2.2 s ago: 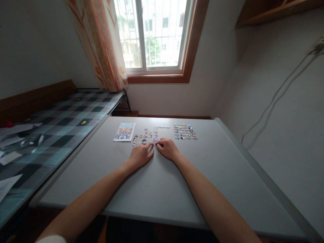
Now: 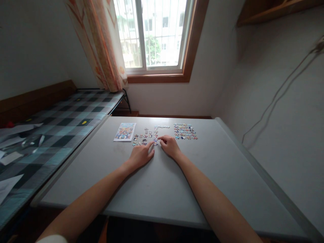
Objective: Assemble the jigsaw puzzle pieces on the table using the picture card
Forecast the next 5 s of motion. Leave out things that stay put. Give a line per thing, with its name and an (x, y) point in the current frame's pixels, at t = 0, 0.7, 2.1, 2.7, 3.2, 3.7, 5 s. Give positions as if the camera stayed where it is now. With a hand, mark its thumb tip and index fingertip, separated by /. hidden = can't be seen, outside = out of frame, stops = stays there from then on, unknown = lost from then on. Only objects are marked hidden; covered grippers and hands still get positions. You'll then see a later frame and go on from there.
left hand: (153, 150)/(153, 142) (154, 150)/(154, 144) (153, 150)/(154, 144) (154, 150)/(155, 144) (153, 150)/(155, 143) (154, 149)/(151, 151) (154, 151)/(150, 155)
right hand: (162, 141)/(157, 140) (159, 144)/(156, 146) (161, 142)/(156, 141) (158, 144)/(155, 146) (159, 144)/(155, 146) (165, 139)/(161, 142) (163, 142)/(161, 145)

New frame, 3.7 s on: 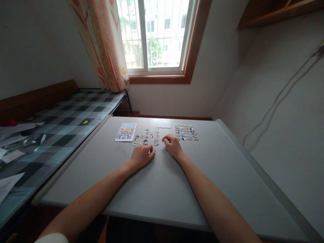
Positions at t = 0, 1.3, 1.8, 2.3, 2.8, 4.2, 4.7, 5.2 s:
right hand: (165, 140)/(162, 142) (164, 142)/(162, 146) (164, 142)/(162, 145) (164, 142)/(162, 145) (164, 142)/(161, 145) (161, 144)/(155, 133) (158, 145)/(152, 132) (158, 144)/(152, 133)

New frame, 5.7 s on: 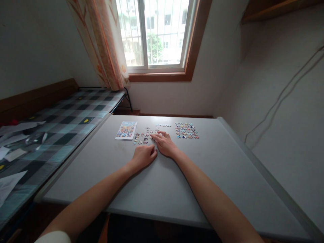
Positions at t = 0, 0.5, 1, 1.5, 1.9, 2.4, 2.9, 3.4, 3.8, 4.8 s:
dark multicolored jigsaw piece: (151, 136) (151, 142) (152, 143) (152, 146) stops
left hand: (156, 150)/(152, 153) (156, 150)/(154, 153) (154, 148)/(152, 146) (154, 148)/(151, 144) (155, 150)/(151, 147) stops
right hand: (158, 142)/(150, 134) (154, 144)/(150, 144) (159, 141)/(152, 140) (163, 138)/(155, 140) (165, 137)/(158, 139) (165, 137)/(159, 138) (165, 137)/(159, 139) (165, 138)/(158, 139) (165, 138)/(158, 139) (156, 147)/(155, 148)

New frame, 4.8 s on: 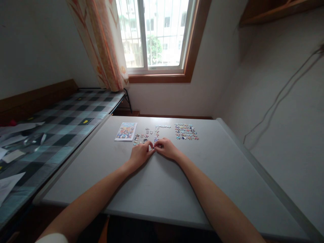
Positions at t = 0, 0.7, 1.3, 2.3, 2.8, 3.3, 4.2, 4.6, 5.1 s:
left hand: (155, 150)/(152, 148) (154, 147)/(153, 147) (154, 146)/(153, 143) (154, 146)/(153, 146) (152, 144)/(151, 145) stops
right hand: (156, 148)/(154, 149) (156, 143)/(156, 142) (155, 144)/(154, 139) (156, 143)/(155, 142) (157, 141)/(156, 140) (155, 144)/(155, 142) stops

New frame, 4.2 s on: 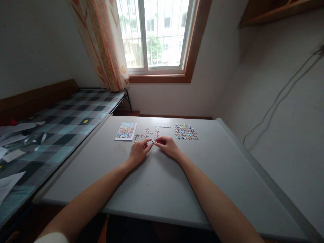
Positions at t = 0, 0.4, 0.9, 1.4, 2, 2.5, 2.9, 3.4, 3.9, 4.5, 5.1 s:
left hand: (152, 145)/(152, 141) (152, 144)/(152, 142) (152, 144)/(152, 143) (152, 145)/(152, 143) (152, 145)/(152, 143) (152, 145)/(152, 142) (152, 145)/(152, 142) (152, 144)/(152, 142) (153, 145)/(152, 142) (157, 154)/(158, 146) (158, 154)/(158, 146)

